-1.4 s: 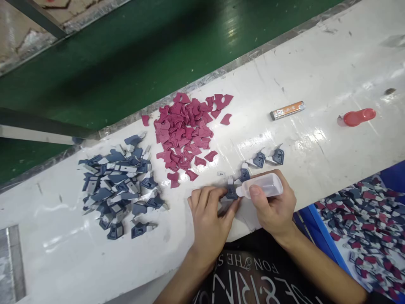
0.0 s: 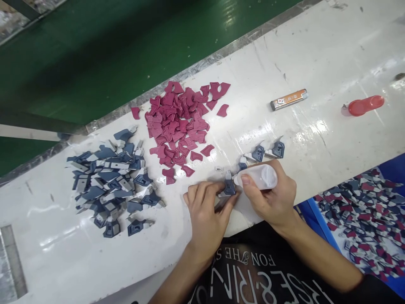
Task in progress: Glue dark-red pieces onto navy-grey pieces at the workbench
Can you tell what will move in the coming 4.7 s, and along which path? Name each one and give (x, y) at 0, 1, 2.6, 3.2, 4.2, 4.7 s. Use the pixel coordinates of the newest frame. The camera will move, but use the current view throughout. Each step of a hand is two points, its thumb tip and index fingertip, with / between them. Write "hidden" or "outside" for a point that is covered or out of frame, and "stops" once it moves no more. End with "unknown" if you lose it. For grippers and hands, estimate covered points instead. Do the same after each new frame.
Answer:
clear plastic glue bottle: (256, 177) (262, 180) hidden (260, 100) (221, 127) (221, 127)
navy-grey plastic piece: (228, 187) (229, 187) (227, 181) (223, 181) (209, 191) (211, 184)
dark-red plastic piece: (225, 88) (225, 88) (225, 88) (225, 88) (210, 89) (220, 88)
left hand: (232, 191)/(225, 189) (233, 191)/(225, 189) (232, 186)/(225, 185) (224, 188)/(221, 184) (207, 199)/(204, 195) (211, 191)/(205, 186)

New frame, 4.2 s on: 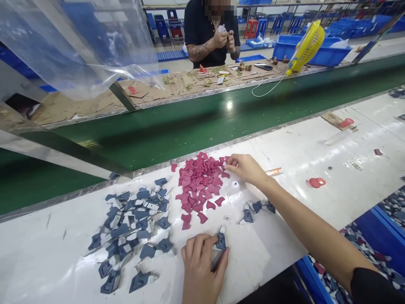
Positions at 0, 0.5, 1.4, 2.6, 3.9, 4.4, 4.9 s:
navy-grey plastic piece: (221, 241) (223, 232) stops
dark-red plastic piece: (227, 160) (234, 161) (283, 200) (277, 198) hidden hidden (274, 208)
left hand: (219, 248)/(217, 243) (224, 239)/(220, 233) (268, 210)/(269, 203) (269, 218)/(277, 209) (250, 233)/(264, 213) unknown
right hand: (226, 167)/(227, 167) (235, 161)/(241, 163) (283, 198)/(278, 207) (270, 195)/(281, 207) (265, 200)/(272, 210) (273, 192)/(279, 202) (233, 159)/(230, 160)

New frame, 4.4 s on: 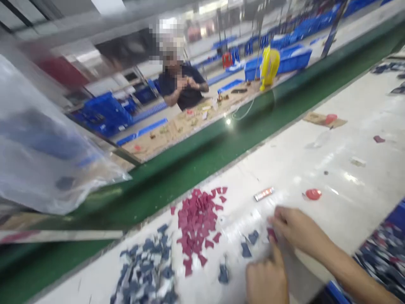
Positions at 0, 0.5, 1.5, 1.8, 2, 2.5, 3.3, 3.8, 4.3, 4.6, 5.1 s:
navy-grey plastic piece: (272, 238) (275, 240) (272, 233) (271, 231) stops
navy-grey plastic piece: (253, 237) (253, 237) (260, 238) (257, 239) (257, 239) (258, 240) (258, 240) (258, 240) (257, 244) (263, 244) (271, 251)
dark-red plastic piece: hidden (275, 237) (272, 232) (271, 231) stops
dark-red plastic piece: hidden hidden hidden (221, 207) (233, 197) (257, 213) (268, 238) (266, 251) (271, 254) (278, 239) (276, 251)
right hand: (270, 220)/(278, 230) (226, 191)/(223, 191) (226, 202)/(226, 200) (223, 206)/(224, 207) (232, 202)/(235, 201) (256, 213)/(256, 217) (265, 234)/(267, 237) (265, 248)/(265, 256) (272, 246)/(264, 244) (277, 237)/(275, 239) (276, 250)/(275, 249)

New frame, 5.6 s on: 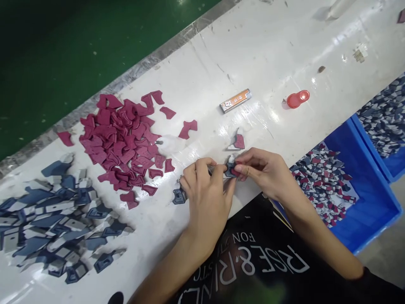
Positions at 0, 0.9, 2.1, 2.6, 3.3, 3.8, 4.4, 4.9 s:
dark-red plastic piece: (235, 170) (229, 171) stops
left hand: (229, 177)/(225, 171) (226, 177)/(225, 173) (226, 200)/(229, 177) (230, 201)/(229, 179) (224, 202)/(228, 177) (226, 199)/(227, 176) (226, 198)/(227, 172) (176, 202)/(170, 197)
right hand: (231, 167)/(235, 165) (229, 168)/(238, 169) (221, 161)/(236, 173) (218, 162)/(238, 172) (222, 165)/(237, 172) (225, 165)/(237, 173) (233, 159)/(240, 167) (196, 147)/(195, 147)

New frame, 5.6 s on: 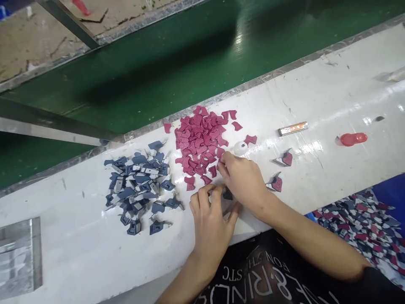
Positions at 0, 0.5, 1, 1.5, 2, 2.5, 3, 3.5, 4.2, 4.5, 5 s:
navy-grey plastic piece: hidden hidden hidden (257, 181) (262, 192) (260, 190) (261, 189) (265, 189) (265, 191) (265, 189) (265, 187)
dark-red plastic piece: (221, 162) (242, 178) (268, 197) (279, 179) (273, 192) (265, 190) (265, 190) (267, 191) (267, 192) (267, 190) hidden
right hand: (223, 162)/(224, 163) (223, 174)/(226, 166) (258, 198)/(261, 199) (279, 183)/(275, 181) (273, 189)/(272, 194) (267, 188)/(271, 194) (267, 187)/(271, 192) (266, 182)/(271, 191) (263, 183)/(270, 191) (266, 187)/(272, 191) (265, 186)/(272, 193)

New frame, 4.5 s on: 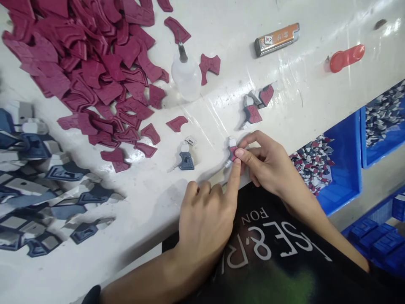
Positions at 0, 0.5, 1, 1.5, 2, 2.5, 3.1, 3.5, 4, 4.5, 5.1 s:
navy-grey plastic piece: (233, 152) (232, 150) hidden hidden hidden (235, 160) stops
navy-grey plastic piece: (185, 160) (185, 160) (185, 160) (180, 170) (175, 181) (172, 181) (206, 171) (210, 176) (210, 176) (210, 172) (215, 177)
dark-red plastic piece: hidden hidden hidden (145, 138) (143, 136) (172, 161) (208, 192) (232, 213) (231, 209) (233, 173) (219, 179)
left hand: (221, 191)/(237, 163) (220, 191)/(231, 165) (193, 191)/(189, 185) (183, 181)/(176, 180) (177, 187)/(170, 185) (180, 188)/(169, 187) (211, 179)/(201, 171) (228, 217)/(234, 211) (221, 212)/(224, 212) (215, 177)/(207, 170) (219, 181)/(213, 178)
right hand: (233, 151)/(241, 154) (232, 149)/(241, 156) (177, 136)/(176, 134) (149, 140)/(151, 136) (166, 143)/(158, 143) (205, 195)/(195, 185) (231, 210)/(217, 206) (233, 217)/(230, 214) (225, 223)/(226, 211) (236, 175)/(229, 168) (216, 180)/(221, 171)

